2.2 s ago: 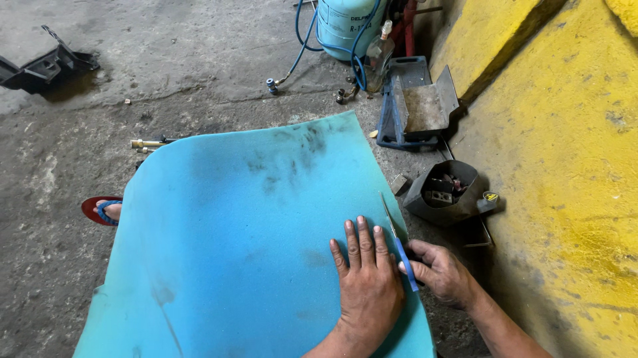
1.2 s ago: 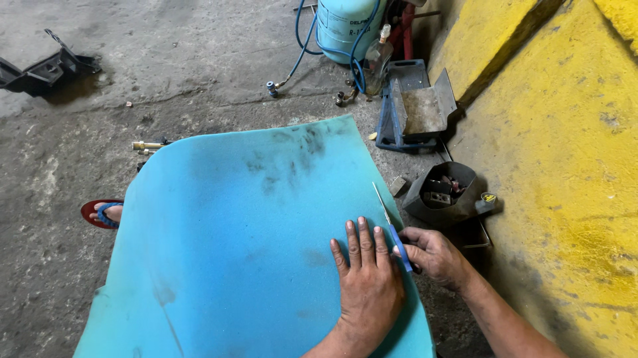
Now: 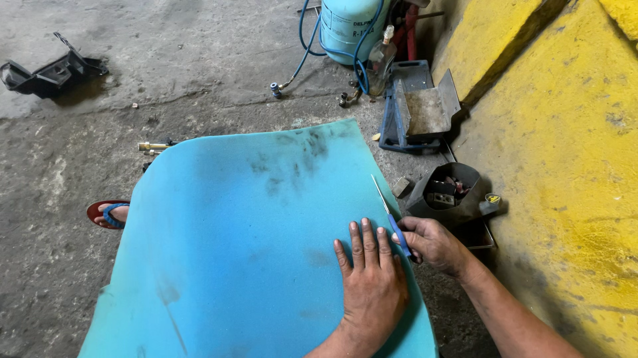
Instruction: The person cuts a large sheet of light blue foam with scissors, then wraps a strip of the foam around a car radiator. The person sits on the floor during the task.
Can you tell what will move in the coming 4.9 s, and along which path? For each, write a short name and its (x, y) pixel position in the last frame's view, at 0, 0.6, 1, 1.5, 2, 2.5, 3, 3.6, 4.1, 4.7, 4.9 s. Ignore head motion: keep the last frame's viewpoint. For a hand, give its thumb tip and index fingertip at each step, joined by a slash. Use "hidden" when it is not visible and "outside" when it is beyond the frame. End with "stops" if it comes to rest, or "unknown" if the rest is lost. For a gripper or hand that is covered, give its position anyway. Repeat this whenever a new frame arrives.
large light blue foam sheet: (259, 245) (260, 243) (259, 244) (261, 242) (259, 243) (260, 241) (263, 243) (261, 240) (292, 237) (279, 253) (278, 255)
blue-handled scissors: (391, 218) (391, 214) (385, 208) (386, 208) (383, 201) (382, 200) (377, 193) (378, 198) (389, 213) (399, 228) (397, 229)
left hand: (396, 261)/(379, 232) (398, 263)/(380, 231) (395, 262)/(378, 230) (396, 260)/(379, 230) (396, 260)/(378, 230) (394, 260)/(377, 229) (394, 260)/(377, 231) (397, 257)/(378, 225) (344, 113)/(308, 85) (323, 102)/(290, 111) (322, 91)/(281, 106)
right hand: (397, 234)/(388, 238) (396, 229)/(389, 235) (392, 220)/(384, 226) (392, 223)/(386, 226) (387, 209)/(381, 214) (388, 214)/(381, 216) (380, 202)/(376, 210) (383, 209)/(380, 212) (391, 236)/(389, 225) (401, 259)/(391, 231) (407, 266)/(388, 225)

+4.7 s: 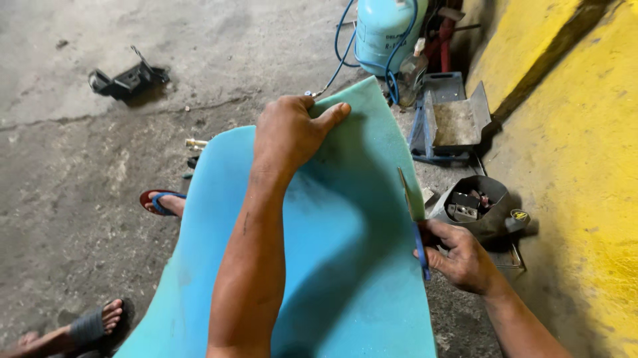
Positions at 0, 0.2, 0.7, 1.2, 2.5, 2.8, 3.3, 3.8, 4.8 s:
large light blue foam sheet: (304, 239) (303, 238) (293, 244) (290, 243) (285, 242) (284, 242) (284, 243) (285, 242) (280, 249)
blue-handled scissors: (416, 227) (413, 225) (406, 216) (405, 211) (403, 198) (398, 186) (400, 184) (397, 177) (396, 168)
left hand: (346, 109)/(318, 119) (344, 100)/(311, 113) (332, 102)/(307, 116) (324, 100)/(301, 115) (322, 99)/(303, 113) (321, 100)/(302, 114) (322, 101)/(304, 116) (322, 102)/(304, 118) (327, 106)/(307, 122)
right hand: (416, 255)/(409, 230) (420, 257)/(405, 223) (411, 249)/(400, 221) (413, 244)/(402, 224) (410, 229)/(399, 208) (406, 218)/(395, 196) (408, 217)/(398, 198) (404, 211)/(397, 196) (407, 200)/(399, 188)

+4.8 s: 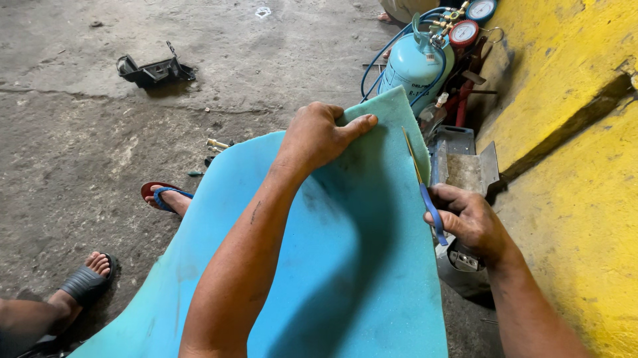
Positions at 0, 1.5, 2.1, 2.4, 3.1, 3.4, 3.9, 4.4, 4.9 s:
blue-handled scissors: (423, 188) (416, 168) (417, 164) (414, 160) stops
left hand: (375, 120)/(348, 132) (373, 127)/(349, 139) (375, 131)/(350, 143) (375, 131)/(350, 143) (371, 135)/(351, 146) (375, 142)/(350, 154) (376, 148)/(351, 159) (375, 148)/(349, 162) (373, 150)/(354, 159)
right hand: (431, 218)/(420, 208) (423, 198)/(409, 179) (423, 194)/(410, 173) (420, 188)/(407, 174) (423, 188)/(404, 168) (421, 184)/(405, 165) (420, 184)/(404, 164) (416, 179)/(403, 172) (421, 182)/(398, 169)

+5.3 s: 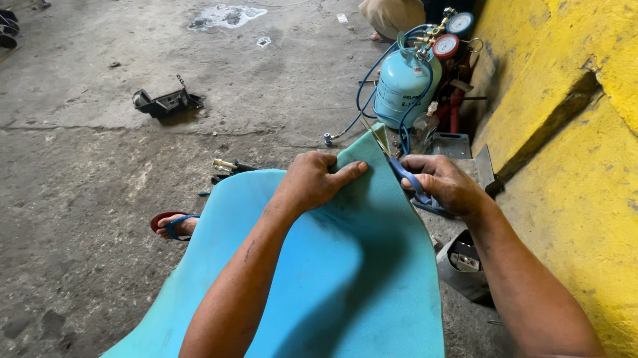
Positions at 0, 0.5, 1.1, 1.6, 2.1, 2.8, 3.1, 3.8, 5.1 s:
large light blue foam sheet: (299, 262) (303, 263) (178, 308) (246, 292) (287, 275) (299, 274) (299, 208) (317, 89) (154, 209)
blue-handled scissors: (395, 163) (401, 174) (429, 300) (433, 319) (433, 319) (433, 319) (433, 319) (433, 319) hidden
narrow light blue foam strip: hidden hidden (336, 224) (336, 224) (336, 224) (336, 224) (336, 224) (336, 224) (354, 209)
black car radiator unit with brass pipes: (229, 169) (229, 169) (229, 169) (229, 169) (229, 169) (229, 169) (229, 169) (229, 169) (262, 218)
left hand: (365, 167)/(345, 177) (365, 168)/(346, 178) (43, 274)/(77, 267) (156, 292)/(158, 261) outside/(336, 346) outside/(321, 332) (297, 136)/(315, 90) (242, 93)/(228, 88) (266, 199)/(243, 185)
right hand: (408, 183)/(389, 176) (410, 191)/(399, 191) (428, 303)/(433, 299) (418, 264)/(414, 259) (446, 353)/(433, 286) outside/(381, 307) (381, 164)/(387, 130) (347, 66)/(362, 25) (349, 207)/(354, 199)

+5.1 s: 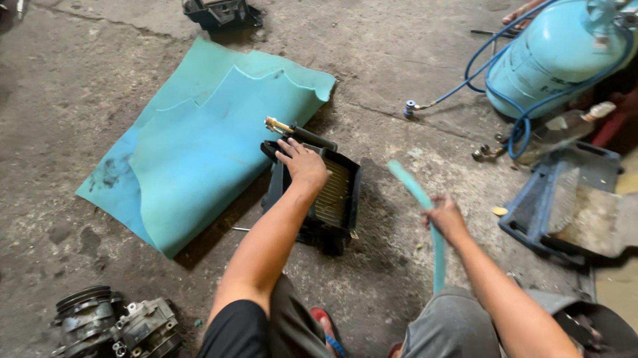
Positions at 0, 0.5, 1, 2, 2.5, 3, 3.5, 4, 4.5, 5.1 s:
narrow light blue foam strip: (431, 214) (464, 218) (453, 224) (400, 266) (495, 355) (339, 226) (312, 225) (318, 225) (334, 218) (336, 225)
black car radiator unit with brass pipes: (317, 194) (324, 196) (324, 188) (328, 180) stops
left hand: (327, 174)/(304, 149) (350, 181)/(360, 174) (338, 185)/(360, 173) (326, 210)/(325, 195) (357, 216)/(361, 199) (277, 237)/(269, 227) (278, 238)/(281, 232) (297, 228)/(298, 229) (292, 222)/(294, 223) (290, 225)/(293, 223)
right hand: (424, 209)/(432, 199) (446, 197)/(450, 191) (443, 210)/(440, 195) (382, 268)/(388, 205) (396, 249)/(399, 223) (348, 227)/(343, 214) (329, 225)/(323, 215) (326, 228)/(320, 217) (358, 220)/(357, 209) (360, 230)/(357, 221)

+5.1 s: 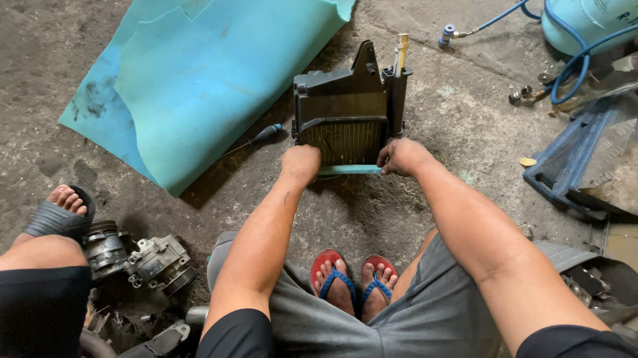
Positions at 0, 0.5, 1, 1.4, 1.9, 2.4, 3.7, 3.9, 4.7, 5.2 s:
narrow light blue foam strip: (357, 169) (353, 173) (353, 173) (351, 173) (362, 177) (359, 114) (400, 139) (403, 139) (365, 121) (381, 120)
left hand: (307, 168)/(310, 166) (312, 163)/(313, 164) (310, 166)/(312, 166) (308, 167)/(310, 167) (314, 166)/(315, 167) (306, 142)/(307, 122) (325, 131)/(323, 122) (331, 128)/(328, 114) (335, 127)/(332, 123) (347, 120)/(338, 112)
right hand: (382, 175)/(379, 166) (381, 179)/(378, 169) (380, 180)/(377, 170) (380, 181)/(376, 170) (361, 178)/(365, 156) (355, 118)/(355, 107) (339, 126)/(336, 114) (341, 126)/(338, 117) (385, 127)/(392, 121) (392, 135)/(395, 126)

